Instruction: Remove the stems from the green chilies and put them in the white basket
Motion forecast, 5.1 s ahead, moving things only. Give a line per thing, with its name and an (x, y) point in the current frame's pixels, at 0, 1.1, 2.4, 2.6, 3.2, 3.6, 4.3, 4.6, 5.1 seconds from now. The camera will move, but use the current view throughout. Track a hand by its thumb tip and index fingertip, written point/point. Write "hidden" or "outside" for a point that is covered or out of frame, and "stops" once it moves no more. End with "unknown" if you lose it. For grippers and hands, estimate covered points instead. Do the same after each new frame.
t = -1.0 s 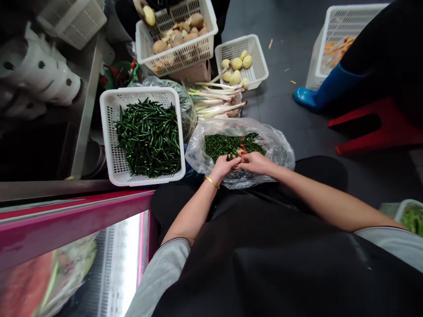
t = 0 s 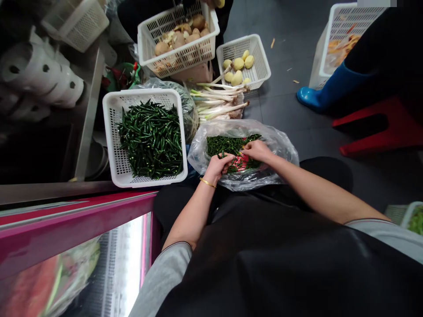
clear plastic bag of chilies and stems: (243, 155) (243, 155) (243, 155) (243, 155) (243, 155) (243, 155) (243, 155) (243, 155) (237, 146)
handful of green chilies: (222, 158) (220, 160) (216, 158) (219, 159) (213, 157) (217, 162) (210, 163) (225, 165) (208, 135)
left hand: (237, 155)/(233, 158) (229, 151)/(228, 155) (225, 152)/(222, 154) (232, 152)/(228, 154) (219, 150)/(220, 146) (222, 153)/(221, 154) (217, 153)/(219, 154) (230, 151)/(233, 159) (216, 128)/(211, 121)
right hand: (241, 152)/(243, 154) (251, 147)/(255, 145) (249, 151)/(248, 151) (244, 152)/(244, 151) (256, 158)/(254, 157) (238, 166)/(240, 164) (239, 161)/(240, 161) (237, 151)/(233, 149) (252, 139)/(249, 133)

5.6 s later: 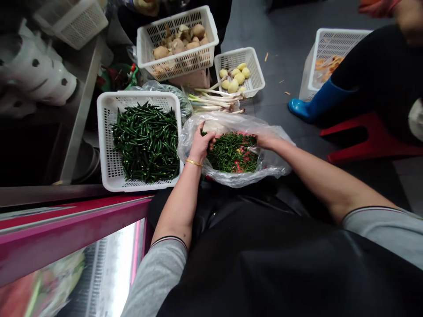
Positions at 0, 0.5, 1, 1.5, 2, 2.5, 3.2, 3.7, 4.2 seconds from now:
handful of green chilies: (207, 138) (208, 137) (216, 155) (215, 160) (221, 164) (217, 168) (218, 169) stops
left hand: (218, 131)/(207, 119) (219, 133)/(211, 121) (228, 146)/(226, 147) (227, 151)/(226, 152) (237, 161)/(231, 167) (224, 158)/(223, 167) (227, 154)/(224, 160) (228, 154)/(228, 161) (231, 157)/(229, 163)

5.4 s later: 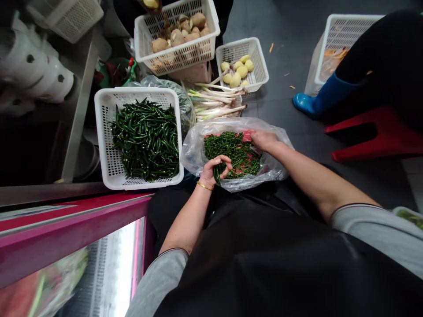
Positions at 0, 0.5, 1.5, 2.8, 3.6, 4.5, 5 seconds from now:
handful of green chilies: (219, 171) (225, 175) (207, 159) (213, 162) (224, 170) (222, 166) (127, 123)
left hand: (222, 160)/(227, 163) (236, 166)/(233, 168) (213, 148)/(214, 146) (218, 151)/(218, 153) (238, 166)/(230, 170) (236, 165)/(230, 164) (139, 125)/(117, 116)
right hand: (252, 140)/(252, 140) (244, 144)/(247, 144) (259, 156)/(256, 158) unknown

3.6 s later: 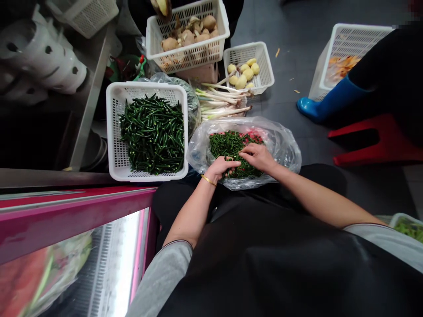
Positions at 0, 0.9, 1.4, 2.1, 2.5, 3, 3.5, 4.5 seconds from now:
handful of green chilies: (228, 166) (226, 162) (136, 115) hidden hidden hidden hidden hidden
left hand: (242, 162)/(234, 166) (240, 161)/(234, 160) (148, 118)/(127, 108) (190, 129)/(191, 126) (197, 114)/(195, 111) (228, 190)/(227, 187) (225, 162)/(224, 164) (232, 153)/(224, 155)
right hand: (238, 153)/(239, 157) (234, 170)/(239, 178) (248, 156)/(246, 154) (252, 158)/(249, 153) (227, 157)/(221, 147) (242, 157)/(244, 158) (240, 149)/(241, 148) (243, 157)/(243, 156)

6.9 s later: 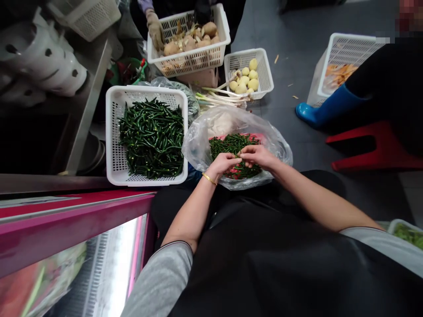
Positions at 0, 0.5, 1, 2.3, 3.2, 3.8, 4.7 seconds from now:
handful of green chilies: (233, 162) (229, 171) (229, 166) (217, 150) (213, 155) (209, 158) (204, 159)
left hand: (243, 158)/(235, 162) (238, 163)/(230, 167) (239, 165)/(236, 165) (220, 153)/(223, 148) (207, 162)/(211, 163) (215, 145)/(212, 153) (208, 145)/(209, 152)
right hand: (239, 154)/(242, 154) (239, 163)/(237, 162) (236, 160)/(237, 161) (249, 167)/(245, 169) (233, 153)/(232, 154) (224, 156)/(224, 157) (229, 160)/(230, 158)

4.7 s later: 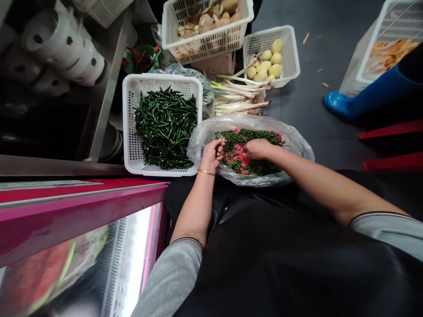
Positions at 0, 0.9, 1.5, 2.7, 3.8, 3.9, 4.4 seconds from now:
handful of green chilies: (218, 151) (214, 145) (216, 145) (224, 150) (228, 152) (229, 153) (217, 147)
left hand: (223, 137)/(223, 144) (213, 132)/(218, 137) (217, 131)/(221, 137) (228, 135)/(230, 144) (231, 138)/(234, 147) (230, 137)/(235, 146) (215, 129)/(220, 139)
right hand: (243, 154)/(244, 152) (246, 162)/(243, 161) (246, 155)/(242, 154) (242, 143)/(243, 141) (241, 147)/(242, 147) (238, 143)/(237, 142) (237, 144)/(237, 144)

